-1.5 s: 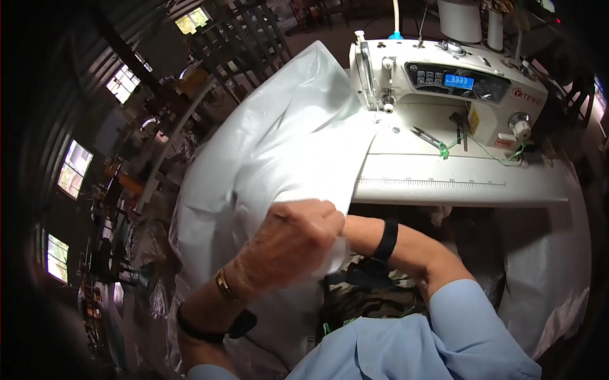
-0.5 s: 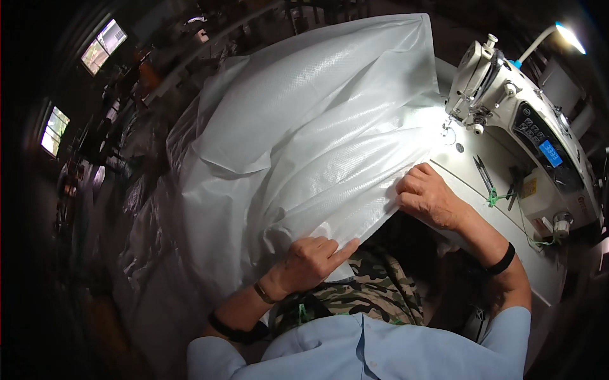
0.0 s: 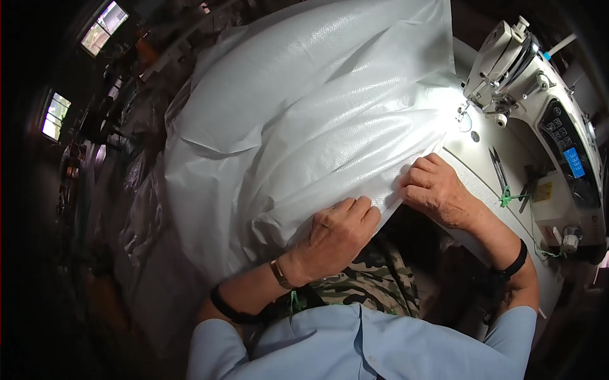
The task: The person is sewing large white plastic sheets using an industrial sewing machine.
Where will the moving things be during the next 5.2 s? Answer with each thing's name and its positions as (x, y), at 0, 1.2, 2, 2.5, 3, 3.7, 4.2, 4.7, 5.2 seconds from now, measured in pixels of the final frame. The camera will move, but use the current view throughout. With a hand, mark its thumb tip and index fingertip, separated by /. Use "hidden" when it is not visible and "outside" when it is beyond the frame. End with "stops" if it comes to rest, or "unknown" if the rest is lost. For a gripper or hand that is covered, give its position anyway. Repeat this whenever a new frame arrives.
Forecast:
large white plastic sheet: (309, 128) (313, 131) (324, 99) (330, 82) (326, 86) (332, 105) stops
left hand: (369, 229)/(367, 219) (389, 228)/(388, 213) (363, 218)/(362, 207) (358, 215)/(357, 209) (353, 221)/(354, 214) (373, 217)/(375, 198) (372, 220)/(375, 207) (377, 225)/(385, 200) (379, 212)/(386, 200)
right hand: (408, 202)/(412, 197) (407, 203)/(412, 197) (389, 199)/(397, 193) (383, 198)/(390, 189) (384, 198)/(388, 190) (393, 195)/(397, 186) (395, 203)/(401, 190) (393, 200)/(400, 189) (403, 195)/(412, 178)

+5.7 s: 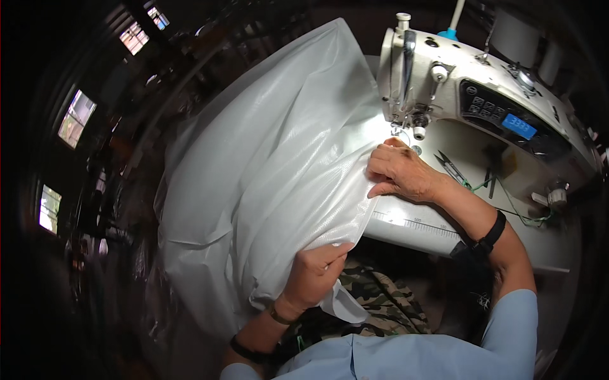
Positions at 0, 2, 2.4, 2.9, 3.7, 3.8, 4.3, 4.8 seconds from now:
large white plastic sheet: (276, 179) (279, 195) (279, 187) (274, 212) (267, 185) (262, 187) (268, 201) (276, 202)
left hand: (343, 257)/(350, 245) (305, 315)/(287, 300) (279, 303)/(278, 296) (173, 327)/(163, 304) (188, 288)/(189, 290) (189, 280)/(188, 286) (333, 296)/(326, 282) (305, 259)/(308, 262)
right hand: (373, 201)/(379, 178) (417, 166)/(416, 154) (377, 245)/(383, 242) (380, 250)/(347, 239) (314, 294)/(297, 283) (309, 317)/(291, 303) (299, 342)/(304, 326) (393, 262)/(413, 241)

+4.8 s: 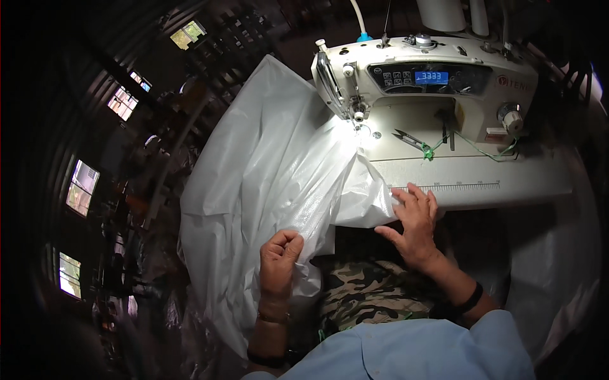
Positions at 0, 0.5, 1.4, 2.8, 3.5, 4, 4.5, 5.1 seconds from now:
large white plastic sheet: (271, 198) (268, 201) (255, 216) (252, 186) (255, 212) (257, 236) (261, 236) (264, 237)
left hand: (301, 236)/(305, 240) (336, 256)/(335, 259) (335, 252)/(339, 255) (322, 228)/(319, 227) (333, 265)/(330, 268) (387, 304)/(389, 279) (334, 262)/(338, 251) (348, 256)/(351, 253)
right hand: (382, 229)/(393, 206) (372, 244)/(383, 248) (345, 265)/(333, 255) (298, 232)/(295, 231) (350, 247)/(345, 237) (356, 253)/(345, 246) stops

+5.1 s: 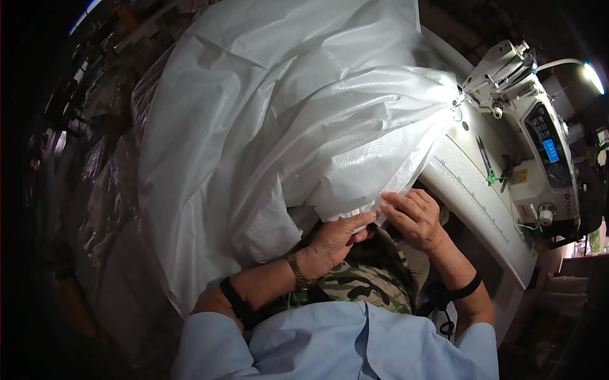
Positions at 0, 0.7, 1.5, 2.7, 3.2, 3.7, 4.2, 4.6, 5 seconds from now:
large white plastic sheet: (281, 128) (277, 131) (277, 122) (280, 129) (289, 127) (314, 116) (312, 115) (302, 116) (301, 119)
left hand: (373, 215)/(373, 211) (376, 217)/(378, 218) (374, 218)/(373, 220) (371, 213)/(373, 214) (366, 211)/(364, 215) (362, 208)/(361, 214) (362, 207)/(361, 216) (367, 210)/(365, 217) (368, 208)/(364, 218)
right hand: (388, 216)/(386, 204) (389, 225)/(388, 221) (529, 177)/(528, 171) (394, 216)/(391, 206) (401, 236)/(407, 232) (408, 240)/(406, 240) (382, 278)/(380, 264) (405, 257)/(403, 229) (405, 240)/(408, 234)

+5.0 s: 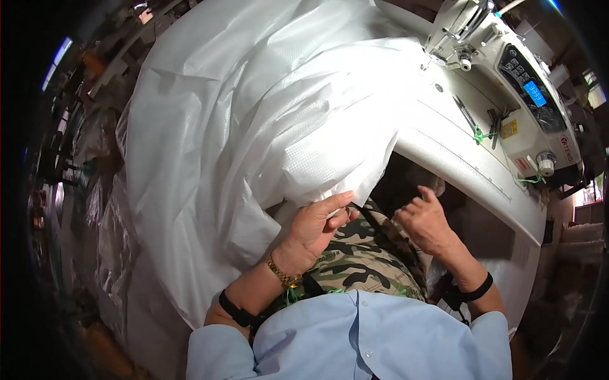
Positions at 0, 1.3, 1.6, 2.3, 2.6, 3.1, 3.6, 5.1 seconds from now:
large white plastic sheet: (262, 119) (248, 133) (245, 136) (246, 136) (245, 139) (246, 132) (262, 110) (279, 84)
left hand: (349, 192)/(346, 202) (347, 199)/(354, 199) (351, 194)/(353, 199) (352, 197)/(355, 194) (353, 195)/(354, 196) (354, 197)/(351, 197) (345, 205)/(353, 202) (358, 214)/(355, 212)
right hand: (400, 217)/(402, 209) (366, 196)/(360, 189) (370, 198)/(365, 194) (370, 200)/(366, 198) (367, 200)/(365, 197) (363, 200)/(362, 194) (360, 211)/(359, 198) (381, 167)/(384, 162)

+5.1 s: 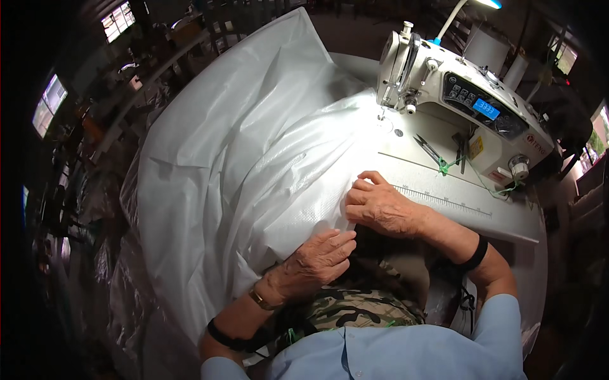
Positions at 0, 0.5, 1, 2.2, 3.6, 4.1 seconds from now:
large white plastic sheet: (257, 166) (256, 159) (257, 159) (271, 151) stops
left hand: (339, 265)/(337, 264) (327, 250)/(337, 240) (325, 247)/(329, 248) (351, 239)/(351, 241) (378, 159)/(379, 159) (364, 184)/(367, 177)
right hand: (355, 221)/(357, 216) (347, 218)/(352, 205) (358, 193)/(369, 175) (368, 165)/(379, 146) (383, 147)/(380, 145) (383, 152)/(378, 151)

